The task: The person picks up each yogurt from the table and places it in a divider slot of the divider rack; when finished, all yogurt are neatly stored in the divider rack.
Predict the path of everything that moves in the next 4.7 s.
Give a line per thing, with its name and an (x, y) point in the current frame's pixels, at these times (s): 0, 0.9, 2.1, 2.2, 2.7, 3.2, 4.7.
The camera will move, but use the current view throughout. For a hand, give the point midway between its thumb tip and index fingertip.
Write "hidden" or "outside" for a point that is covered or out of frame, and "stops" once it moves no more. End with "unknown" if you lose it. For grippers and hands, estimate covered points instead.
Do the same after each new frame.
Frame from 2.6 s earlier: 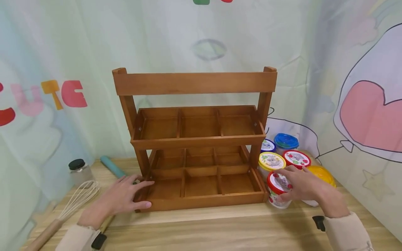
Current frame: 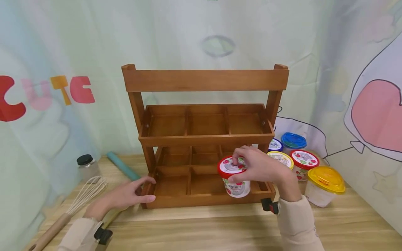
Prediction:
red-lidded yogurt cup: (235, 176) (186, 168) (176, 174) (176, 175) (174, 180) stops
right hand: (223, 171) (180, 168) (169, 177) (169, 178) (166, 185) (167, 185) (194, 190)

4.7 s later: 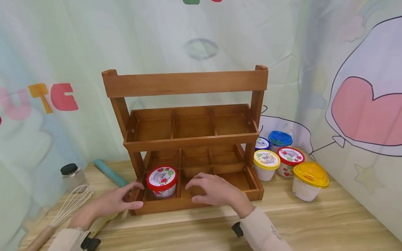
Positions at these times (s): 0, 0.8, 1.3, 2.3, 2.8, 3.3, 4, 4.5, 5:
yogurt cup with triangular yellow lid: (309, 181) (309, 181) (309, 181) (307, 181) (307, 181) (305, 181) (281, 173) (244, 168) (207, 171)
right hand: (183, 193) (241, 174) (279, 160) (289, 170) (290, 170) (288, 171) (263, 166) (229, 161) (195, 165)

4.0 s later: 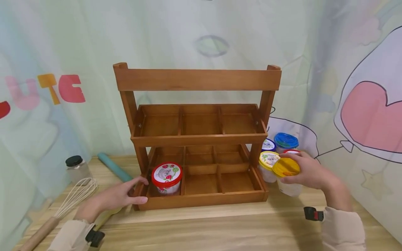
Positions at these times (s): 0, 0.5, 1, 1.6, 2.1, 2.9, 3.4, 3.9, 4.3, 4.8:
yogurt cup with triangular yellow lid: (289, 175) (252, 168) (214, 169) (207, 173) (205, 176) stops
right hand: (270, 167) (236, 160) (202, 164) (195, 167) (192, 171) (190, 173) (192, 172) (201, 173) (219, 172) (255, 159)

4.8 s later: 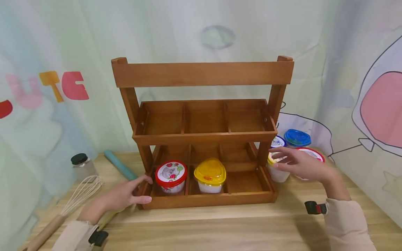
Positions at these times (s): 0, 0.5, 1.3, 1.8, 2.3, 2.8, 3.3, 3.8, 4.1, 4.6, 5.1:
red-lidded yogurt cup: (310, 160) (303, 164) (305, 163) (305, 164) (306, 164) (308, 167) (313, 162) (303, 156) (292, 158) (268, 164) (256, 171)
right hand: (263, 159) (281, 155) (289, 159) (290, 159) (293, 160) (296, 162) (299, 158) (287, 153) (274, 156) (252, 161) (242, 167)

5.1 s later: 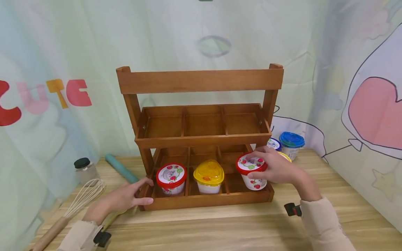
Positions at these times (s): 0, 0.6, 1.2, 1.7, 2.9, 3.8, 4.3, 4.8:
red-lidded yogurt cup: (252, 171) (247, 170) (248, 174) (249, 174) (248, 177) stops
yogurt cup with round yellow-rimmed lid: (283, 159) (283, 159) (283, 159) (283, 159) (275, 165) (277, 168) (280, 170) (284, 171)
right hand: (239, 167) (235, 167) (236, 171) (241, 171) (262, 164) (263, 165) (265, 167) (268, 167)

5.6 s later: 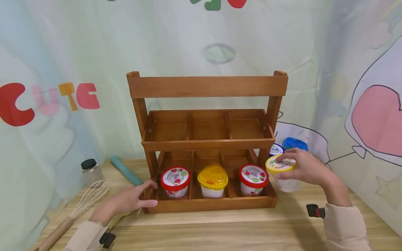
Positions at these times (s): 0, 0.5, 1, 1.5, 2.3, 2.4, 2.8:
yogurt cup with round yellow-rimmed lid: (283, 172) (275, 173) (260, 174) (220, 169) (175, 131) (173, 127) (170, 121)
right hand: (266, 169) (259, 172) (243, 173) (207, 169) (166, 132) (165, 129) (159, 124)

